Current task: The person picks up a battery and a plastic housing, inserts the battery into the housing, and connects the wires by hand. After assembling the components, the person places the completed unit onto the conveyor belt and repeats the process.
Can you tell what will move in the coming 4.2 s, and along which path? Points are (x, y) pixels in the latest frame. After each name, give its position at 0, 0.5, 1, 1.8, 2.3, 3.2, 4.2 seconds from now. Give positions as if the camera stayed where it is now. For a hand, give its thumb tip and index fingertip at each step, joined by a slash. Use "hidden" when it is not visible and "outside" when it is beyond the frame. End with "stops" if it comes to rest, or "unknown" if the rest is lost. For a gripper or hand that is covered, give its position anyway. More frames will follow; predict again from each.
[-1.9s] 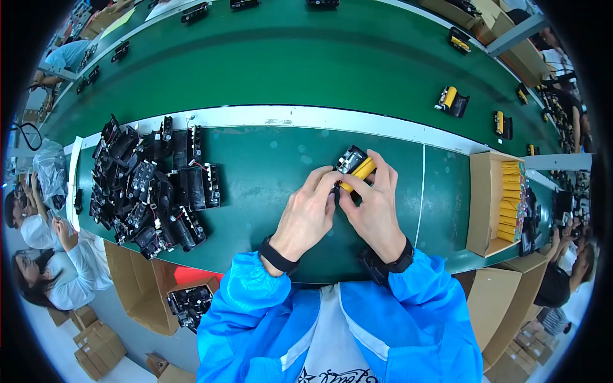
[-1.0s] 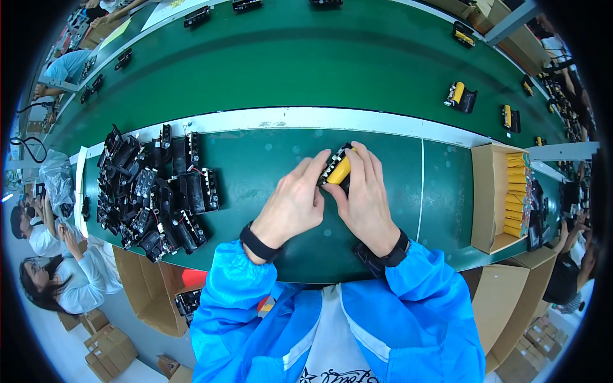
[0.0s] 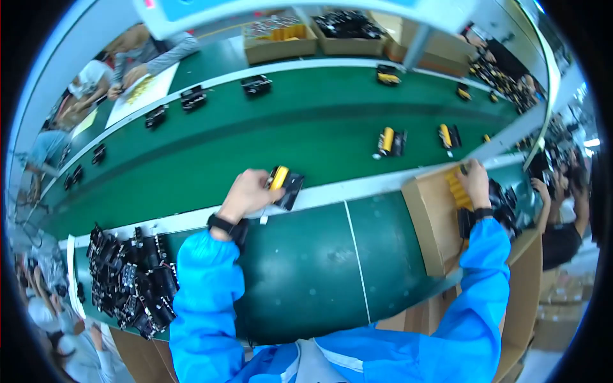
black plastic housing: (286, 188) (278, 171) stops
yellow battery: (279, 178) (273, 165) stops
black plastic housing: (256, 85) (259, 121) (266, 179) (260, 266) (260, 267) (256, 264) (254, 261)
yellow battery: hidden (459, 177) (365, 231) (293, 276) hidden hidden (284, 241)
left hand: (282, 194)/(265, 191) (266, 96)/(255, 90) (248, 194)/(255, 175) (267, 275)/(245, 261) (266, 274)/(248, 257) (261, 274)/(245, 257) (260, 269)/(242, 257)
right hand: (460, 173)/(469, 164) (460, 181)/(471, 176) (384, 223)/(364, 215) (276, 261)/(273, 266) (265, 260)/(263, 259) (260, 265)/(259, 268) (288, 251)/(277, 236)

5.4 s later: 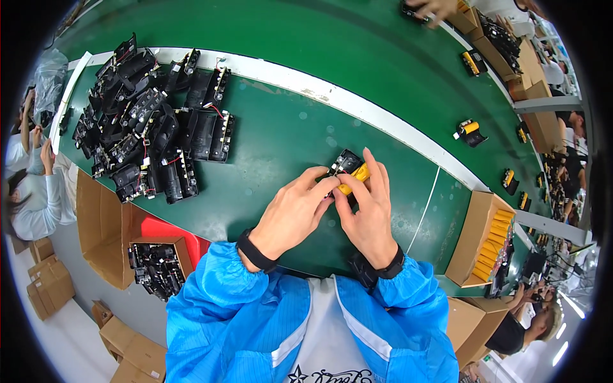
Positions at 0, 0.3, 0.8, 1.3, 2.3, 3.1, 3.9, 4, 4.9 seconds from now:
black plastic housing: (347, 168) (341, 170) (333, 170) (342, 168) (384, 105) (395, 82) stops
yellow battery: (354, 179) (351, 175) (339, 172) (341, 164) (379, 94) (388, 76) stops
black plastic housing: hidden hidden hidden hidden outside (396, 12) (318, 167) (318, 167) (300, 159)
left hand: (327, 202)/(336, 180) (319, 196)/(330, 181) (325, 196)/(324, 162) (324, 177)/(313, 164) (359, 109)/(342, 103) (371, 22)/(374, 9) (311, 183)/(297, 154) (311, 182)/(298, 154) (304, 183)/(300, 158)
right hand: (339, 191)/(343, 176) (338, 194)/(351, 172) (328, 193)/(337, 168) (315, 193)/(335, 158) (487, 252)/(490, 254) (436, 239)/(434, 235) (338, 187)/(333, 190) (331, 188)/(326, 191) (312, 170)/(309, 170)

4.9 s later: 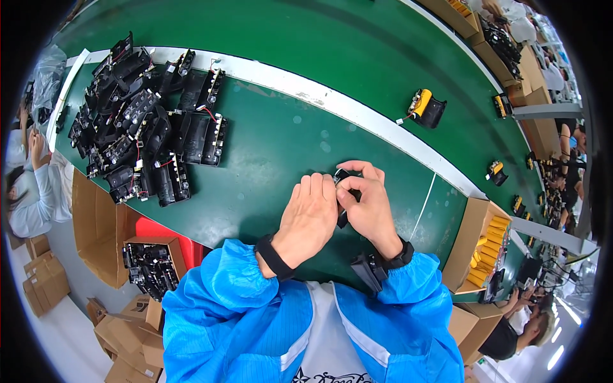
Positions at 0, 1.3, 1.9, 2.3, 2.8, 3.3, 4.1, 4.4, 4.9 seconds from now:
black plastic housing: (345, 190) (353, 187) (334, 190) (313, 191) (302, 193) (307, 185) (368, 85) (381, 88) (381, 88)
yellow battery: hidden (378, 203) (341, 202) (325, 199) (304, 198) (333, 133) (361, 69) (373, 82) (373, 82)
black plastic housing: (205, 139) (205, 139) (205, 139) (205, 139) (205, 139) (205, 139) (205, 139) (217, 144) (239, 153)
yellow battery: hidden hidden hidden hidden hidden hidden hidden (498, 242) (423, 256)
black plastic housing: (203, 90) (203, 90) (203, 90) (203, 90) (203, 90) (203, 90) (203, 90) (203, 90) (231, 107)
left hand: (331, 205)/(328, 179) (338, 206)/(328, 178) (310, 219)/(318, 175) (280, 221)/(296, 198) (273, 219)/(286, 192) (270, 189)/(268, 179) (355, 83)/(333, 78) (242, 132)/(221, 126) (248, 181)/(236, 182)
right hand: (339, 192)/(337, 191) (360, 221)/(377, 196) (325, 221)/(335, 193) (306, 220)/(317, 185) (288, 220)/(303, 181) (280, 211)/(299, 176) (472, 241)/(473, 230) (493, 241)/(499, 235) (442, 239)/(425, 239)

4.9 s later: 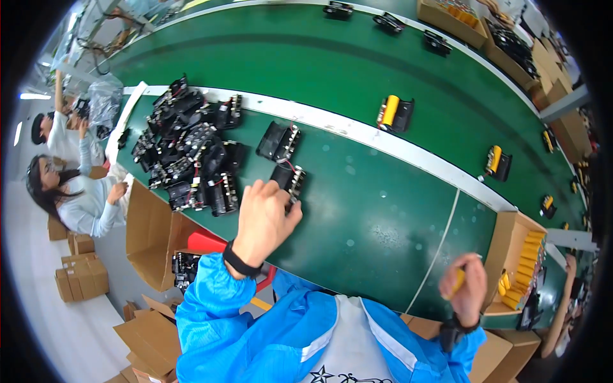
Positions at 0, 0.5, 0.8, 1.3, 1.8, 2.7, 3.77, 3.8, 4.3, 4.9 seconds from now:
black plastic housing: (287, 182) (384, 223) (397, 207) (386, 207) (395, 206) (391, 207) (395, 200) (394, 200) (387, 199) (383, 196)
yellow battery: (457, 282) (417, 262) (416, 262) (414, 261) (401, 250) (401, 250) (416, 213) (416, 212) (393, 206) (387, 202)
black plastic housing: (279, 143) (297, 154) stops
left hand: (295, 207)/(284, 207) (343, 227)/(351, 214) (371, 240)/(384, 224) (377, 222)/(364, 199) (377, 225)/(378, 190) (377, 225)/(380, 193) (386, 222)/(380, 194) (386, 222)/(380, 194) (366, 227)/(376, 204) (353, 222)/(369, 210)
right hand: (475, 263)/(458, 263) (421, 239)/(401, 238) (396, 250)/(384, 250) (406, 237)/(400, 238) (386, 212)/(385, 208) (389, 211)/(385, 207) (409, 229)/(415, 213) (408, 228)/(414, 213) (381, 223)/(385, 207) (375, 221)/(387, 200)

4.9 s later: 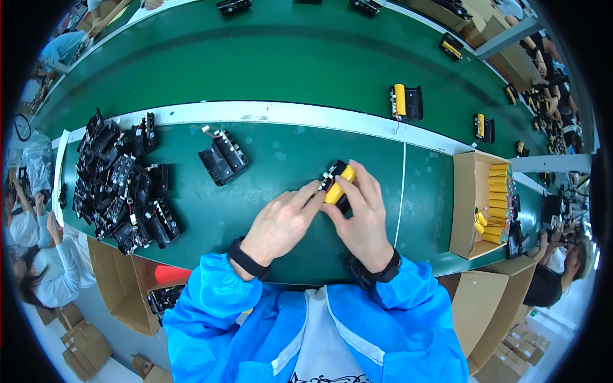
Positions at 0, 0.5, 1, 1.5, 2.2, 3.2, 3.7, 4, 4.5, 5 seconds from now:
black plastic housing: (334, 181) (364, 177) (386, 118) (382, 80) stops
yellow battery: (340, 185) (354, 174) (376, 106) (375, 74) stops
black plastic housing: (366, 6) (366, 6) (366, 6) (362, 14) (351, 103) (305, 175) (306, 172) (305, 170) (304, 172) (308, 175)
yellow battery: hidden hidden (475, 218) (486, 234) (440, 215) (302, 210) hidden hidden hidden (328, 170)
left hand: (309, 211)/(322, 194) (318, 190)/(307, 179) (351, 120)/(329, 122) (355, 10)/outside (324, 107)/(347, 100) (298, 194)/(285, 165) (300, 190)/(288, 161) (299, 189)/(288, 163) (299, 192)/(288, 169) (304, 190)/(287, 167)
right hand: (332, 203)/(339, 179) (326, 197)/(340, 171) (465, 229)/(472, 208) (456, 244)/(468, 223) (422, 205)/(411, 200) (316, 191)/(310, 188) (304, 179)/(302, 177) (304, 179)/(301, 176) (304, 178)/(305, 172) (341, 191)/(336, 170)

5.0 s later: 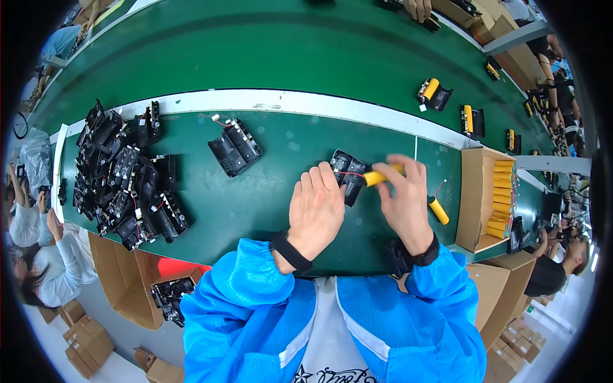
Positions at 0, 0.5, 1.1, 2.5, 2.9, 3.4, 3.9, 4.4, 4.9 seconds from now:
black plastic housing: (349, 175) (343, 164) (339, 168) (356, 174) (321, 46) (353, 44) (417, 49) stops
yellow battery: (382, 174) (361, 170) (348, 174) (347, 161) (311, 40) (345, 38) (413, 43) stops
yellow battery: (438, 211) (438, 211) (438, 211) (436, 205) (437, 215) (440, 231) (404, 218) (397, 234) (398, 219)
black plastic housing: outside outside outside outside outside (388, 3) (536, 194) (566, 237) (519, 213)
left hand: (341, 189)/(325, 166) (339, 187)/(324, 164) (323, 199)/(330, 182) (335, 167)/(319, 158) (317, 45)/(298, 43) (354, 18)/(351, 7) (395, 197)/(420, 170) (393, 214)/(428, 201) (410, 201)/(417, 160)
right hand: (376, 191)/(373, 170) (350, 186)/(357, 163) (335, 193)/(338, 165) (425, 198)/(442, 185) (436, 206)/(440, 198) (458, 210)/(452, 213) (460, 160)/(416, 131) (464, 165)/(408, 129) (476, 188)/(427, 133)

